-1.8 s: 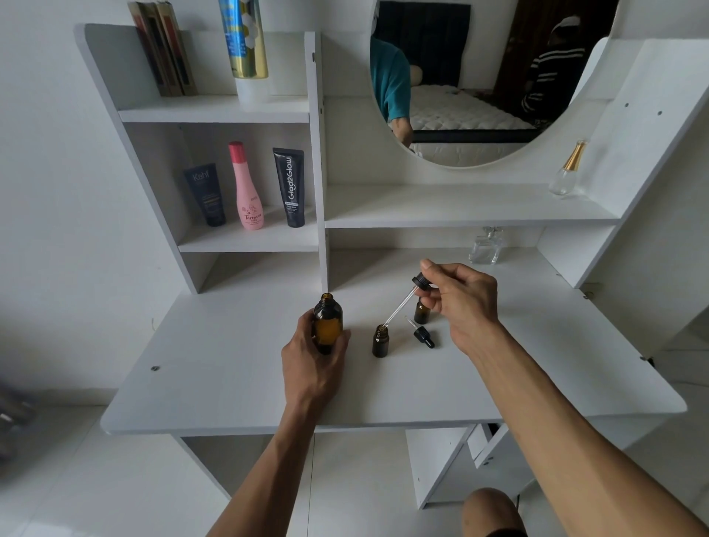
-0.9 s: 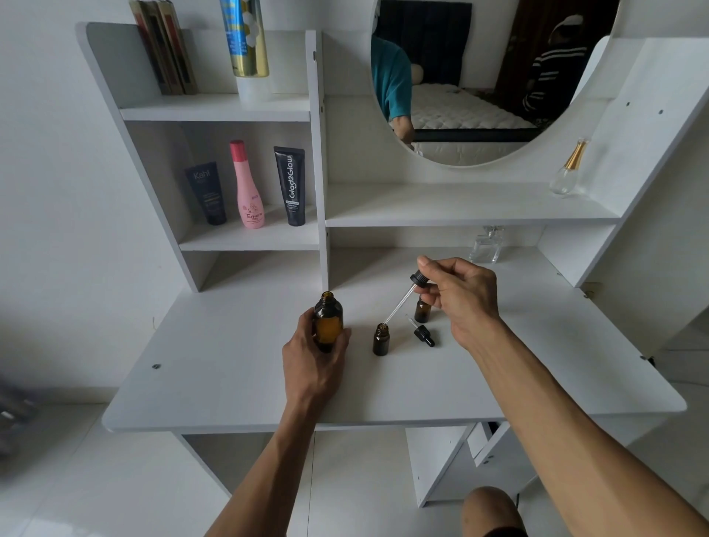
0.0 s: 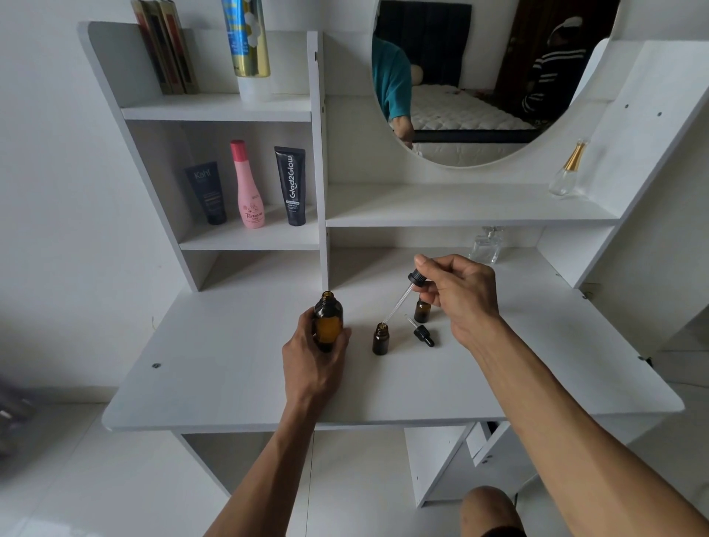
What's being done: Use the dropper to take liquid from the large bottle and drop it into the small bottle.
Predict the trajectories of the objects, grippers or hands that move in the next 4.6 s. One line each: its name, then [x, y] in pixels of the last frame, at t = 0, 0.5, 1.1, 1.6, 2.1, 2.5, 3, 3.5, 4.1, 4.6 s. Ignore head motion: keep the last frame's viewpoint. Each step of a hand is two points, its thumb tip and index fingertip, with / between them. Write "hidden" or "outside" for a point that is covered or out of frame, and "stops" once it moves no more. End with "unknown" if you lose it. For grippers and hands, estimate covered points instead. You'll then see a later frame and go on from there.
large glass dropper with black cap: [410, 289] [406, 289] [402, 289] [404, 286] [404, 287] [405, 285] [405, 287] [405, 286] [406, 275] [358, 245]
right hand: [416, 256]/[423, 270] [411, 257]/[418, 271] [403, 257]/[411, 267] [407, 254]/[414, 265] [408, 255]/[416, 267] [409, 253]/[415, 263] [408, 255]/[416, 266] [407, 254]/[415, 266] [411, 242]/[419, 255] [364, 211]/[370, 222]

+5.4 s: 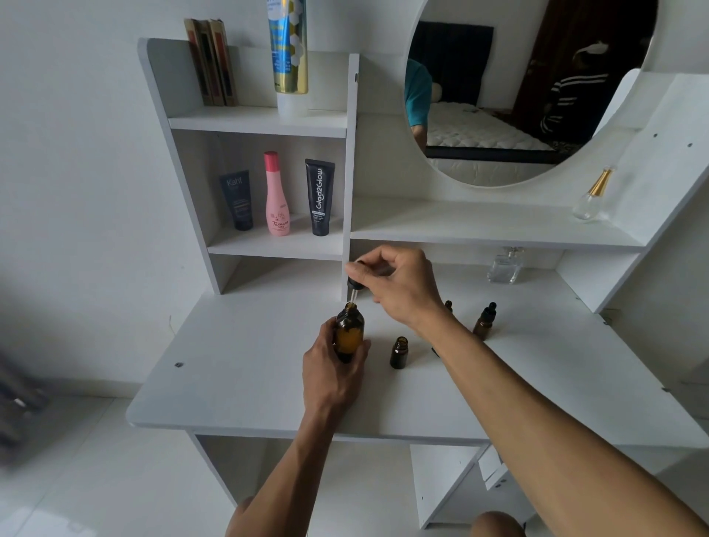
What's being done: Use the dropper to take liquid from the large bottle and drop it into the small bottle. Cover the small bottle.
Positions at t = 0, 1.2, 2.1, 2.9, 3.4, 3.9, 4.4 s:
large glass dropper with black cap: [354, 287] [351, 304] stops
small black dropper cap: [442, 351] [442, 351] [445, 334] [408, 330] [415, 337] stops
left hand: [367, 340]/[346, 319] [370, 348]/[336, 316] [410, 358]/[394, 332] [415, 355]/[402, 348] [421, 352]/[407, 348] stops
right hand: [348, 267]/[357, 272] [434, 311]/[437, 305] [430, 336]/[434, 329] [411, 341]/[396, 328] [409, 349]/[406, 336] [405, 345]/[410, 335] [407, 343]/[413, 338]

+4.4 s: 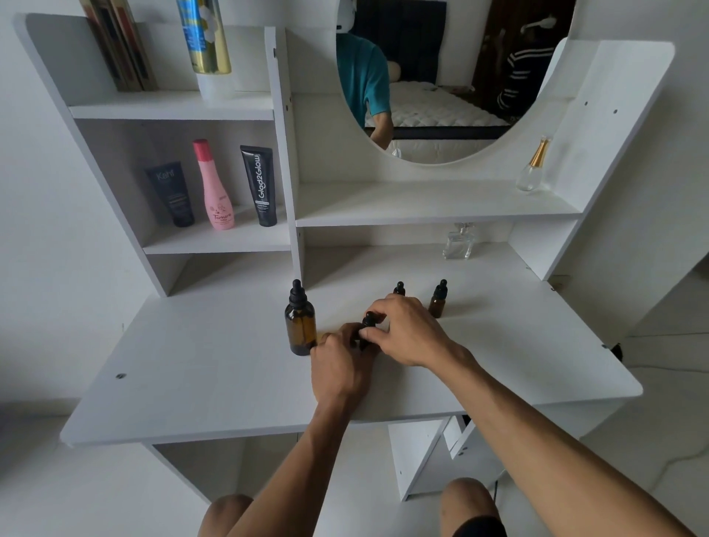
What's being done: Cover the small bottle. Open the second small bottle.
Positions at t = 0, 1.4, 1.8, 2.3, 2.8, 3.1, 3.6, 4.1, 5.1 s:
small amber bottle: [361, 339] [490, 311] stops
small black dropper cap: [369, 320] [499, 294] stops
small amber bottle: hidden [396, 309] [396, 309] [396, 309] [382, 321] [363, 341] stops
small black dropper cap: [399, 289] [399, 289] [399, 289] [399, 289] [388, 301] [368, 321] [368, 322] [369, 321] [366, 311]
left hand: [372, 338]/[364, 332] [397, 346]/[363, 312] [398, 346]/[363, 313] [395, 344]/[362, 312] [388, 337]/[356, 308] [366, 342]/[361, 322] [372, 339]/[359, 340] [377, 337]/[363, 338] [377, 340]/[365, 332]
right hand: [359, 328]/[366, 322] [492, 300]/[498, 307] [490, 298]/[515, 279] [394, 297]/[401, 272] [384, 307]/[384, 294] [363, 327]/[364, 312] [355, 325]/[366, 318] [360, 329]/[361, 316] [376, 314]/[358, 310]

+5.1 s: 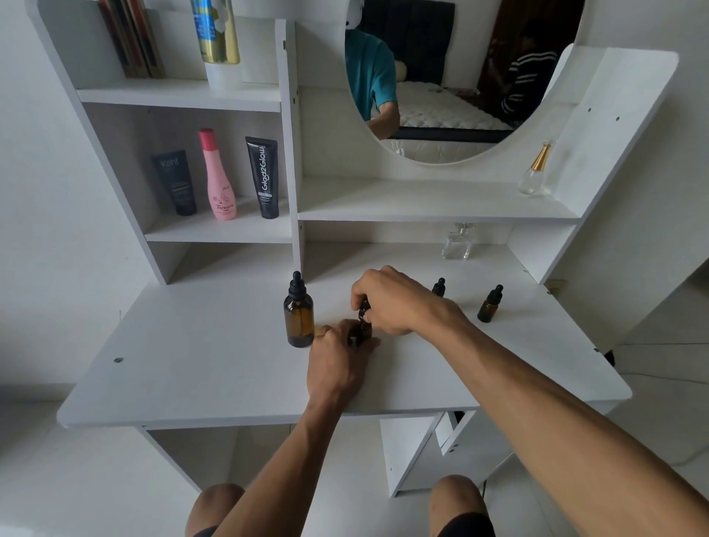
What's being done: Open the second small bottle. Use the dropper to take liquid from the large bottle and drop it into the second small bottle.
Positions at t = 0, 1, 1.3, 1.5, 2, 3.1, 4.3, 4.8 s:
large glass dropper with black cap: [297, 287] [297, 287] [297, 287] [297, 287] [297, 287] [297, 286] [298, 246] [299, 263]
small black dropper cap: [364, 306] [417, 330] [417, 332] [416, 332] [416, 333] hidden [414, 333] [414, 333]
left hand: [374, 335]/[363, 326] [376, 334]/[362, 321] [378, 336]/[363, 322] [383, 341]/[355, 316] [319, 332]/[283, 318] [315, 320]/[294, 298] stops
right hand: [374, 309]/[356, 304] [411, 335]/[413, 319] [411, 338]/[414, 319] [409, 338]/[414, 318] [407, 338]/[416, 313] [290, 300]/[289, 274] [288, 219]/[295, 223] [289, 240]/[299, 248]

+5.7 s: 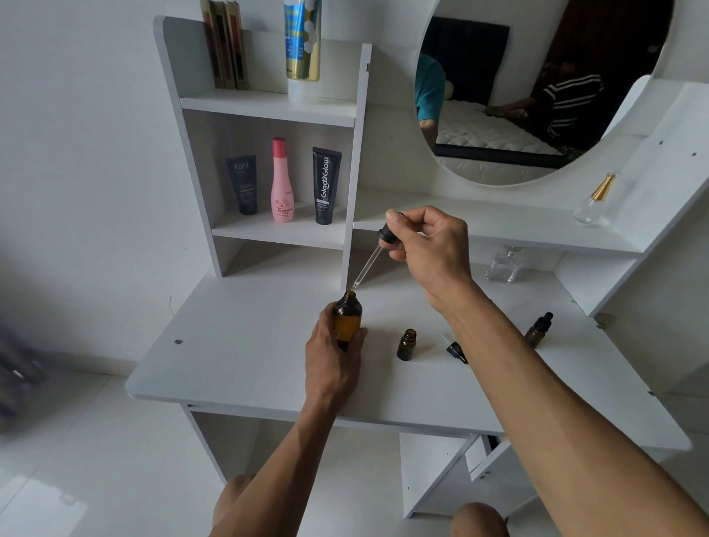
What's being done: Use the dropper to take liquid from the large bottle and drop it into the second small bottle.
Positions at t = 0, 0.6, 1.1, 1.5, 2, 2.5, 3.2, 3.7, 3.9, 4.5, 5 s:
large glass dropper with black cap: [380, 247] [458, 276] [451, 295] [449, 298] [445, 298] [442, 297] [438, 295] [436, 294] [436, 295] [438, 294] [413, 253]
right hand: [390, 213]/[394, 224] [474, 249]/[476, 260] [466, 271]/[468, 282] [463, 273]/[464, 283] [459, 273]/[459, 280] [454, 270]/[456, 276] [449, 267]/[452, 273] [446, 267]/[450, 274] [445, 267]/[450, 275] [447, 266]/[452, 276] [427, 222]/[429, 226]

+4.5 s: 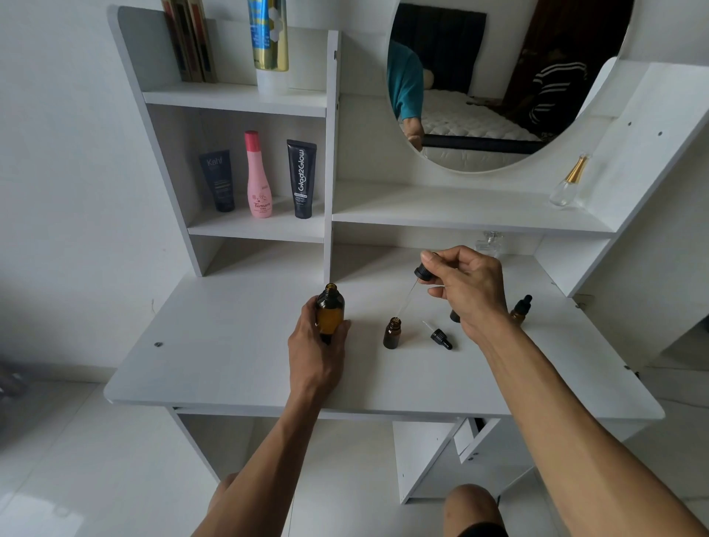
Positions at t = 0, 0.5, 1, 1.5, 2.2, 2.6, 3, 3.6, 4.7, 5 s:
large glass dropper with black cap: [418, 282] [389, 242] [347, 244] [335, 261] [339, 248] [334, 261] [332, 270] [351, 246] stops
right hand: [425, 253]/[430, 263] [401, 211]/[404, 214] [349, 211]/[352, 213] [332, 234]/[338, 240] [334, 221]/[340, 223] [329, 237]/[335, 243] [327, 253]/[333, 259] [358, 215]/[362, 223] [361, 208]/[365, 211] [357, 208]/[362, 215]

